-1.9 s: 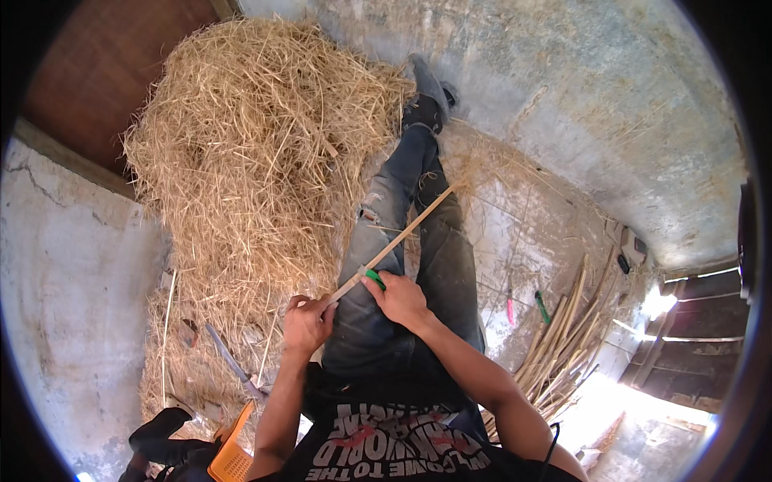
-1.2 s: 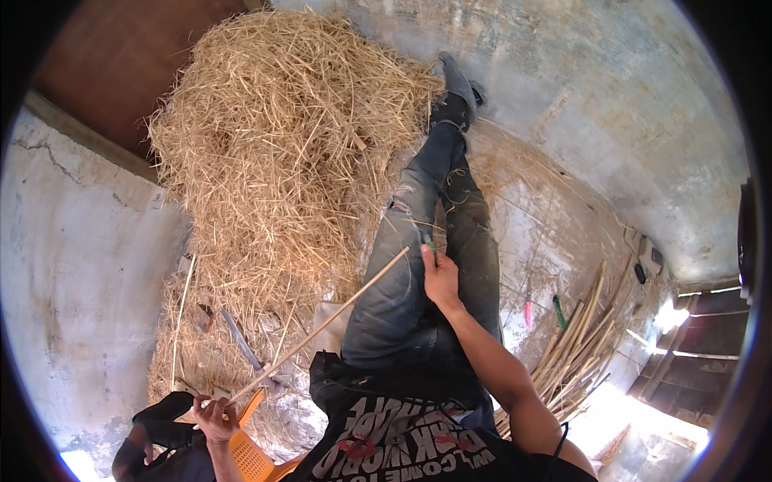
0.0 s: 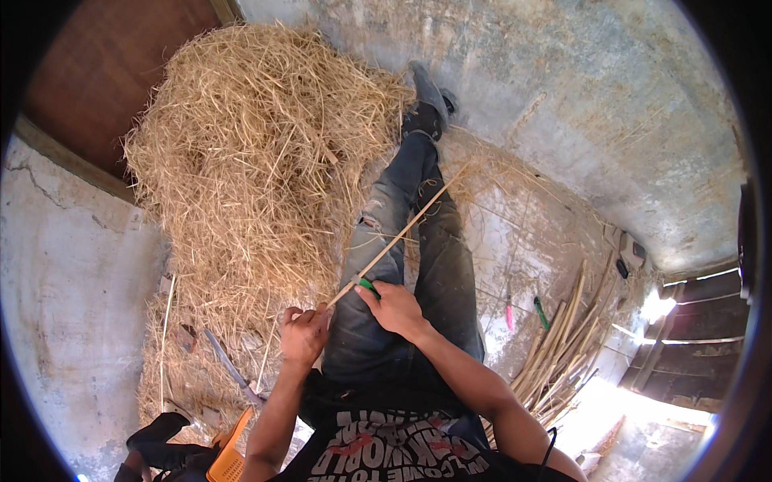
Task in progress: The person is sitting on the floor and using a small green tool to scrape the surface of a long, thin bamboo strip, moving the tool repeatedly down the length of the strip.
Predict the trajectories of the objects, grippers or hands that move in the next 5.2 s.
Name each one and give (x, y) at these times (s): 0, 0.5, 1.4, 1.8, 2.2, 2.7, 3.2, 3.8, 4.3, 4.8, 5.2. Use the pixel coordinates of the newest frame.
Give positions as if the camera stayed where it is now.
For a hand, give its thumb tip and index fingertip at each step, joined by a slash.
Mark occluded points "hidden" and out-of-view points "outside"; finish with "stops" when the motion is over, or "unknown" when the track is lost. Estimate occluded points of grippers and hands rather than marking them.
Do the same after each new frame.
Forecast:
long thin bamboo strip: (396, 240) (341, 298) (339, 313) (341, 311) (355, 294) (343, 287) (354, 279) (401, 233) (398, 234) (346, 291) (318, 321)
green utility knife: (369, 287) (376, 281) (436, 252) (416, 269) (474, 238) (459, 227) (452, 215) (386, 271) (379, 276) (384, 270) (397, 258)
left hand: (324, 315)/(325, 308) (259, 380)/(256, 375) (250, 378)/(251, 371) (255, 381)/(255, 375) (257, 364)/(257, 356) (253, 357)/(254, 353) (262, 345)/(263, 338) (337, 303)/(340, 290) (328, 308)/(335, 292) (258, 381)/(261, 369) (225, 406)/(229, 394)
right hand: (359, 290)/(376, 298) (364, 284)/(376, 291) (434, 247)/(442, 255) (410, 269)/(422, 271) (470, 231)/(472, 231) (443, 224)/(443, 227) (437, 210)/(435, 223) (371, 275)/(396, 277) (368, 277)/(386, 284) (369, 274)/(385, 283) (385, 257)/(398, 268)

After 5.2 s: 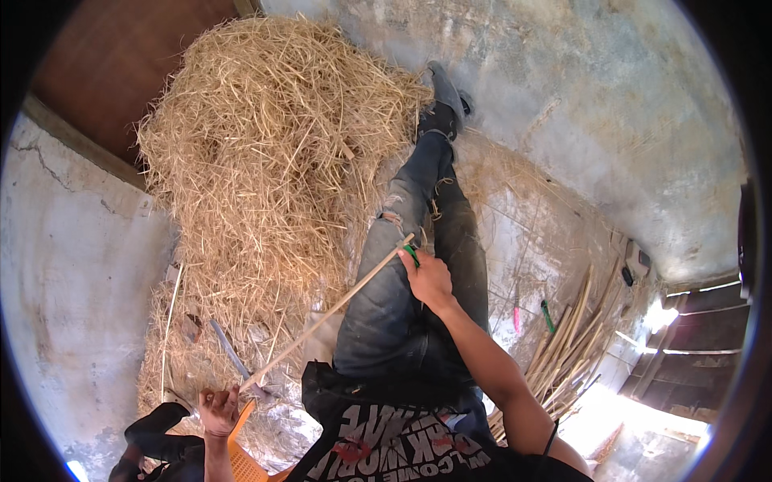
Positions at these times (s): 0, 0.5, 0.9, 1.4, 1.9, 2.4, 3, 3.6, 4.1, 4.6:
long thin bamboo strip: (329, 315) (280, 261) (387, 241) (418, 223) (439, 201) (447, 159) (445, 220) (433, 178) (439, 244) (444, 222)
green utility knife: (413, 254) (472, 216) (481, 188) (531, 163) (468, 207) (436, 251) (515, 175) (429, 269) (481, 209) (525, 153)
left hand: (230, 398)/(235, 386) (213, 374)/(213, 362) (283, 341)/(287, 331) (285, 326)/(291, 317) (325, 314)/(323, 297) (372, 289)/(372, 272) (359, 332)/(361, 321) (347, 319)/(351, 307) (333, 353)/(334, 341) (338, 342)/(354, 339)
right hand: (401, 252)/(413, 264) (456, 208)/(459, 218) (471, 167)/(455, 171) (527, 135)/(509, 136) (434, 204)/(431, 202) (413, 257)/(432, 257) (508, 157)/(509, 169) (412, 282)/(435, 275) (529, 157)/(531, 168) (503, 142)/(487, 156)

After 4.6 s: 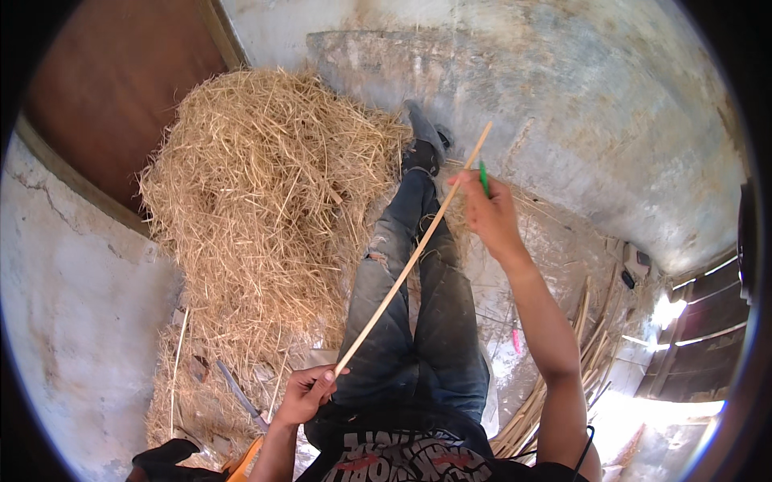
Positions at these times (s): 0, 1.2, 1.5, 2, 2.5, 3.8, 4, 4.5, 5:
long thin bamboo strip: (415, 257) (375, 260) (383, 295) (397, 251) (406, 363) (395, 288) (393, 299) (393, 283) (391, 297)
green utility knife: (485, 182) (395, 244) (393, 271) (388, 322) hidden (462, 202) (470, 208) (480, 190) (524, 165)
left hand: (330, 373)/(345, 371) (335, 351)/(349, 353) (323, 400)/(338, 401) (353, 341)/(369, 343) (327, 414)/(339, 409) (331, 393)/(342, 389) (319, 405)/(331, 404) (323, 391)/(334, 387) (316, 401)/(326, 396)
right hand: (461, 175)/(450, 191) (394, 262)/(401, 258) (538, 160)/(540, 189) (377, 331)/(401, 324) (546, 183)/(547, 197) (461, 195)/(471, 213) (459, 202)/(468, 218) (448, 187)/(452, 192) (501, 155)/(499, 163)

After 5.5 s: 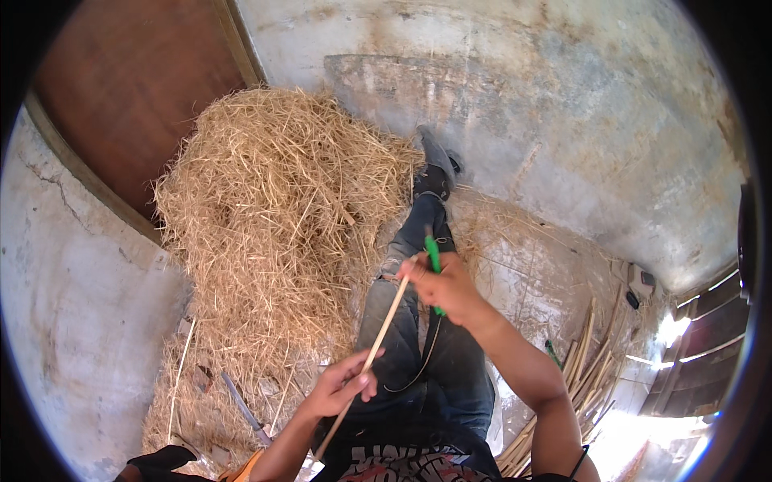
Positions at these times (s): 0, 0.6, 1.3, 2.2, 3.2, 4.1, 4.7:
long thin bamboo strip: (369, 360) (381, 346) (380, 351) (375, 358) (371, 354) (376, 363) (381, 370)
green utility knife: (434, 263) (414, 305) (410, 321) (404, 323) (396, 335) (409, 330) (415, 340)
left hand: (367, 373)/(379, 352) (383, 338)/(392, 312) (383, 359)/(385, 332) (381, 365)/(376, 338) (374, 360)/(371, 333) (377, 367)/(384, 345) (377, 370)/(393, 350)
right hand: (407, 260)/(406, 278) (396, 317)/(425, 311) (395, 331)/(426, 330) (390, 334)/(420, 330) (381, 346)/(414, 344) (398, 333)/(424, 328) (401, 352)/(421, 347)

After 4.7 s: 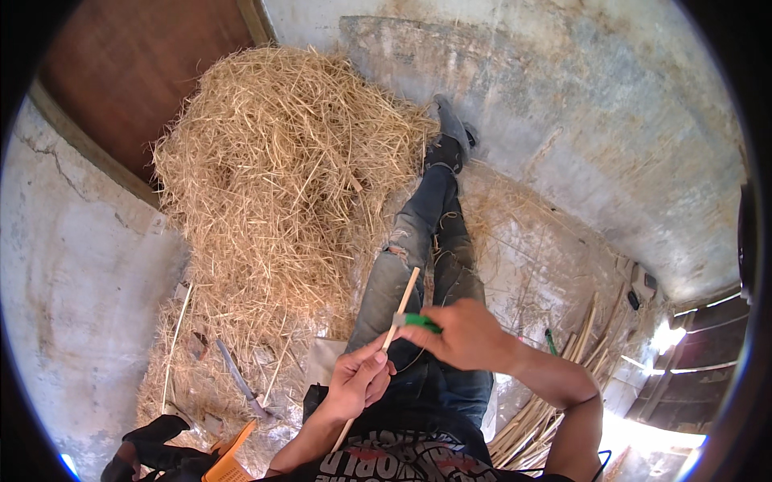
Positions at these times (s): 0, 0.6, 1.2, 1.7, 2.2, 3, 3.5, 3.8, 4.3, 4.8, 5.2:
long thin bamboo strip: (382, 352) (396, 360) (388, 345) (400, 378) (388, 335) (393, 350) (404, 334) (446, 282) (404, 276) (397, 280) (398, 279)
green utility knife: (421, 322) (469, 272) (417, 341) (416, 334) (416, 328) (457, 275) (458, 283) (545, 219) (473, 243) (490, 244) (463, 272)
left hand: (379, 352)/(396, 330) (394, 366)/(406, 340) (383, 349)/(396, 319) (404, 388)/(414, 355) (386, 339)/(396, 313) (387, 355)/(402, 327) (394, 359)/(405, 333) (356, 364)/(361, 357) (327, 330)/(327, 327) (316, 327)/(313, 325) (313, 329)/(308, 330)
right hand: (406, 335)/(425, 329) (440, 276)/(443, 291) (400, 353)/(425, 347) (507, 205)/(513, 231) (400, 340)/(426, 338) (423, 278)/(431, 292) (422, 286)/(425, 290) (537, 189)/(527, 194) (466, 237)/(468, 239) (481, 231)/(481, 237) (456, 243)/(458, 259)

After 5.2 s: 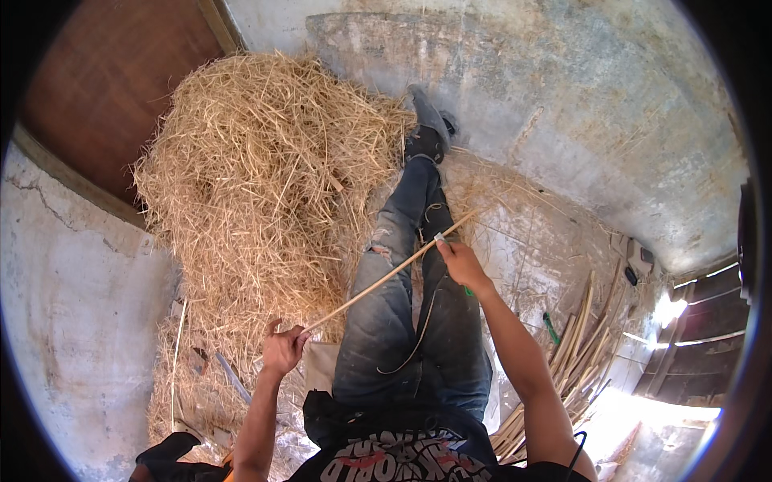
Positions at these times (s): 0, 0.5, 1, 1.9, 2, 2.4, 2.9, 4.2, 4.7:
long thin bamboo strip: (388, 276) (390, 274) (395, 274) (403, 265) (406, 263) (413, 259) (397, 273) (403, 266) (404, 266)
green utility knife: (454, 264) (451, 266) (449, 263) (410, 283) (433, 276) (418, 296) stops
left hand: (307, 334)/(302, 335) (311, 331)/(304, 334) (315, 331)/(308, 333) (347, 316)/(339, 320) (353, 312)/(344, 315) (364, 304)/(355, 309) (322, 328)/(315, 325) (327, 331)/(323, 338) (329, 330)/(323, 337)
right hand: (444, 236)/(448, 251) (440, 240)/(442, 255) (435, 243)/(435, 258) (405, 268)/(412, 281) (422, 252)/(424, 271) (404, 270)/(408, 292) (404, 268)/(416, 292) (404, 270)/(414, 290) (407, 267)/(421, 293)

